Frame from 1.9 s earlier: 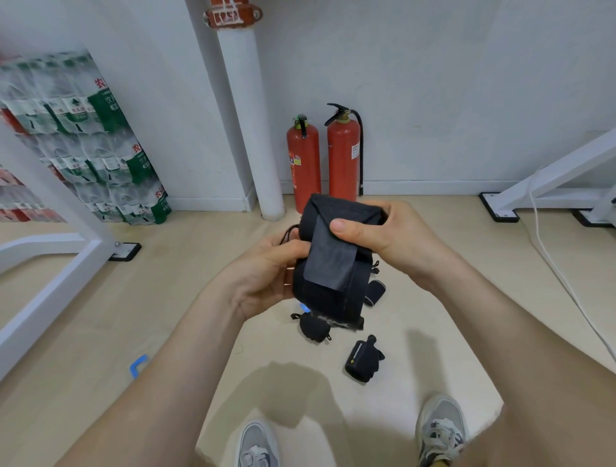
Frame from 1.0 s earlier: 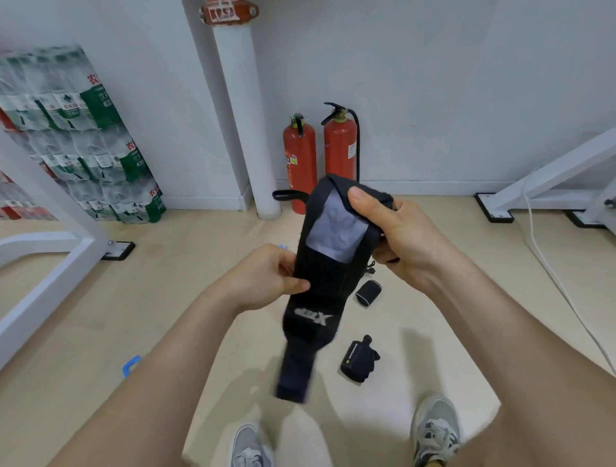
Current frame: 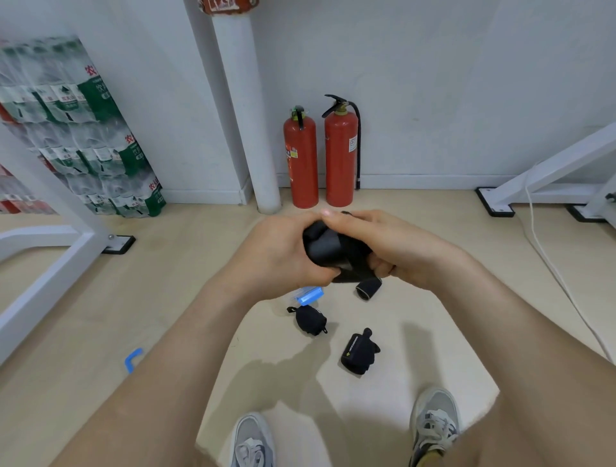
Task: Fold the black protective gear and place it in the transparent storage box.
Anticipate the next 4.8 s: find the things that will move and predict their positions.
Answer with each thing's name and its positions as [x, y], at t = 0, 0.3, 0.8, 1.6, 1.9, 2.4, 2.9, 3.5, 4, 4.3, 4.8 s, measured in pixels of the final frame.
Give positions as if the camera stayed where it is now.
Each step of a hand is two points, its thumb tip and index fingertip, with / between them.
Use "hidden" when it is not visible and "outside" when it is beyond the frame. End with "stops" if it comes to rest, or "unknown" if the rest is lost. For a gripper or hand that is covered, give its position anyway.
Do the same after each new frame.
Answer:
black wrist wrap with white XTEP logo: [337, 250] [322, 239] [313, 216] [349, 206] [345, 214] [362, 212] [349, 246] [318, 257] [316, 228] stops
left hand: [333, 266]/[334, 234] [324, 238]/[325, 226] [323, 223]/[310, 226] [347, 244]/[324, 183] [320, 278]/[322, 193] [286, 238]/[303, 230] [328, 249]/[319, 177] [307, 236]/[320, 217] [306, 209]/[315, 199] [309, 220]/[313, 211] [323, 238]/[321, 215]
right hand: [320, 222]/[322, 232] [340, 219]/[344, 194] [318, 212]/[327, 235] [350, 212]/[346, 209] [357, 212]/[352, 203] [369, 219]/[368, 193] [372, 213]/[362, 203] [341, 271]/[313, 256] [316, 250]/[306, 241] [318, 243]/[311, 218] [321, 239]/[314, 210]

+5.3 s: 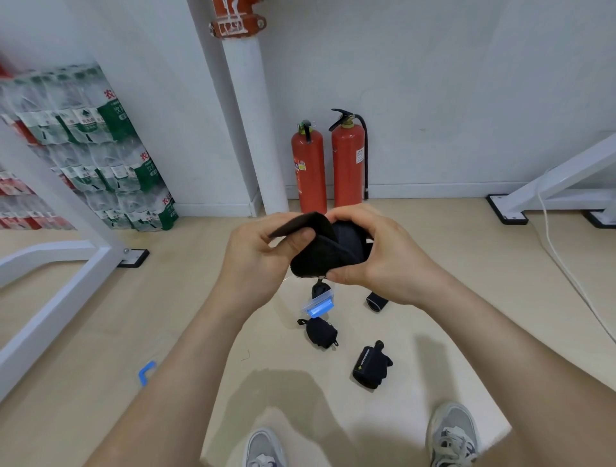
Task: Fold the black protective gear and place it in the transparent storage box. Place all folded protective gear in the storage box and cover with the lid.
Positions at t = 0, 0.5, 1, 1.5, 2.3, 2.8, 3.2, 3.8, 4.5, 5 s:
black wrist wrap with white XTEP logo: [327, 246] [329, 251] [340, 247] [331, 246] [318, 259] [330, 248] [346, 264] [386, 264] [291, 250] [268, 252]
transparent storage box with blue latches: [311, 290] [311, 290] [311, 290] [311, 290] [311, 290] [311, 290] [311, 290] [311, 290] [311, 290] [268, 232]
left hand: [314, 230]/[322, 217] [321, 238]/[329, 231] [332, 268]/[342, 262] [315, 244]/[323, 244] [315, 242]/[306, 230] [326, 223]/[330, 217] [361, 252]/[362, 233] [390, 234]/[370, 220] [291, 240]/[284, 237] [272, 258]/[267, 245]
right hand: [326, 276]/[320, 222] [338, 248]/[330, 226] [338, 248]/[337, 235] [329, 255]/[327, 225] [340, 273]/[313, 237] [321, 265]/[331, 220] [342, 301]/[333, 234] [409, 233]/[379, 247] [332, 278]/[343, 276] [312, 265]/[307, 259]

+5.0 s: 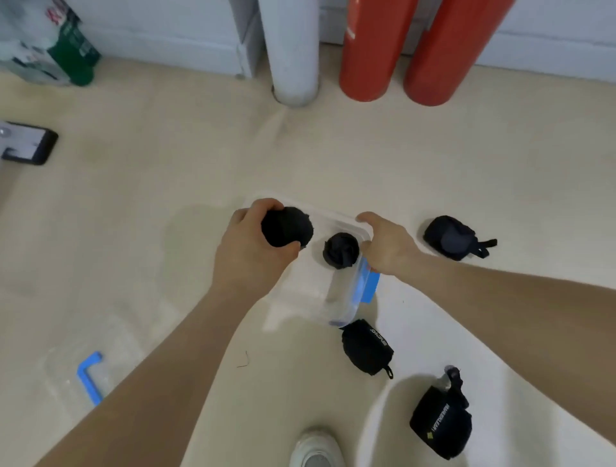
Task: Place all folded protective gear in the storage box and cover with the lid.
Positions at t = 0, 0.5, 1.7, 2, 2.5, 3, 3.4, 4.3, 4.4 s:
black wrist wrap with white XTEP logo: [287, 227] [302, 213] [342, 332] stops
black rolled wrap with white lettering: [367, 347] [367, 347] [372, 342] [360, 301] [241, 253] [280, 210] [298, 233] [333, 407] [338, 411]
black rolled wrap with gray patch: [450, 237] [450, 237] [425, 247] [398, 245] [276, 209] [300, 340] stops
black rolled wrap with yellow logo: [442, 420] [442, 420] [442, 420] [442, 420] [442, 420] [442, 420] [442, 420] [406, 412] [402, 405]
transparent storage box with blue latches: [310, 264] [298, 232] [314, 204] [314, 204] [314, 204] [314, 204] [315, 208] [349, 364] [349, 364]
left hand: [296, 244]/[283, 207] [305, 226]/[289, 198] [385, 333]/[352, 323] [375, 298]/[334, 270] [270, 257]/[231, 226] [297, 234]/[277, 197] [302, 250]/[293, 217] [320, 394]/[321, 384] [325, 385]/[323, 381]
right hand: [371, 243]/[358, 218] [351, 182]/[330, 168] [428, 261]/[418, 231] [399, 237]/[392, 221] [292, 214]/[275, 186] [336, 205]/[322, 186] [371, 231]/[378, 224] [414, 442]/[434, 400] [405, 445]/[420, 391]

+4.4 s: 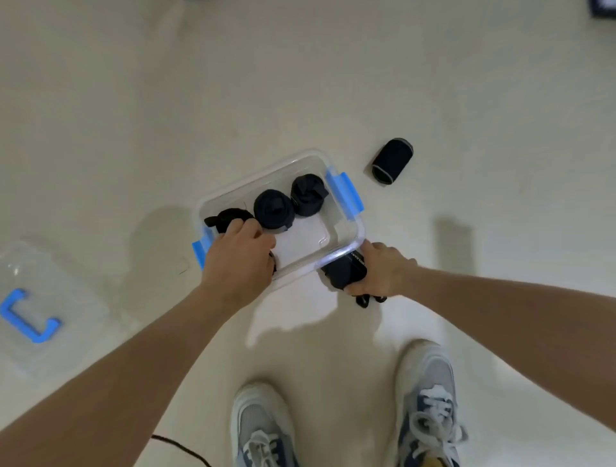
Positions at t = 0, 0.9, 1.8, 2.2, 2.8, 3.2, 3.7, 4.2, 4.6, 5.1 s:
black rolled wrap with white lettering: [270, 262] [260, 274] hidden hidden hidden [255, 263] stops
black rolled wrap with yellow logo: [345, 271] [310, 233] [290, 244] stops
black rolled wrap with gray edges: [392, 161] [392, 161] [392, 161] [390, 163] [389, 184] [423, 124] [320, 231] [317, 237] [325, 232] [325, 232]
left hand: [259, 250]/[259, 251] [273, 250]/[282, 220] [282, 242]/[283, 219] [315, 201]/[320, 201] [391, 192]/[387, 173] [444, 156]/[426, 112] [310, 247]/[307, 225] [302, 253]/[304, 230] [248, 256]/[205, 227] [160, 286]/[146, 271]
right hand: [344, 290]/[357, 251] [298, 245]/[306, 208] [293, 250]/[296, 238] [396, 190]/[380, 154] [406, 182]/[407, 169] [472, 86]/[406, 122] [325, 240]/[326, 234] [333, 220]/[328, 228] [318, 214]/[323, 167] [277, 194]/[274, 188]

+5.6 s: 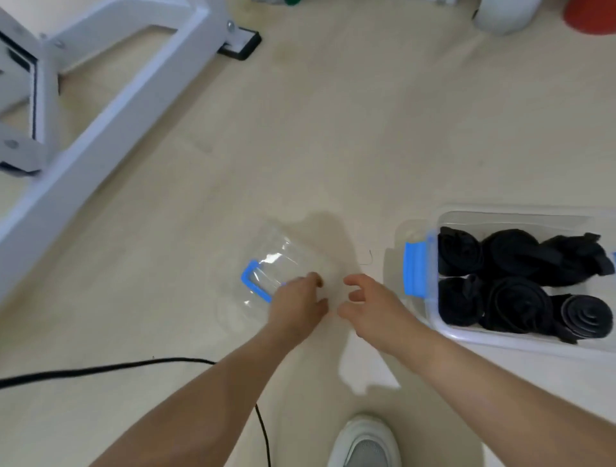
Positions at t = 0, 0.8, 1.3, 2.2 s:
transparent lid with blue handle: [277, 281] [306, 280] [555, 267] [531, 280]
left hand: [323, 297]/[319, 286] [250, 277]/[263, 288] [443, 247]/[430, 242] [434, 271]/[421, 268]
right hand: [339, 303]/[341, 279] [372, 259]/[386, 205] outside outside/[614, 290]

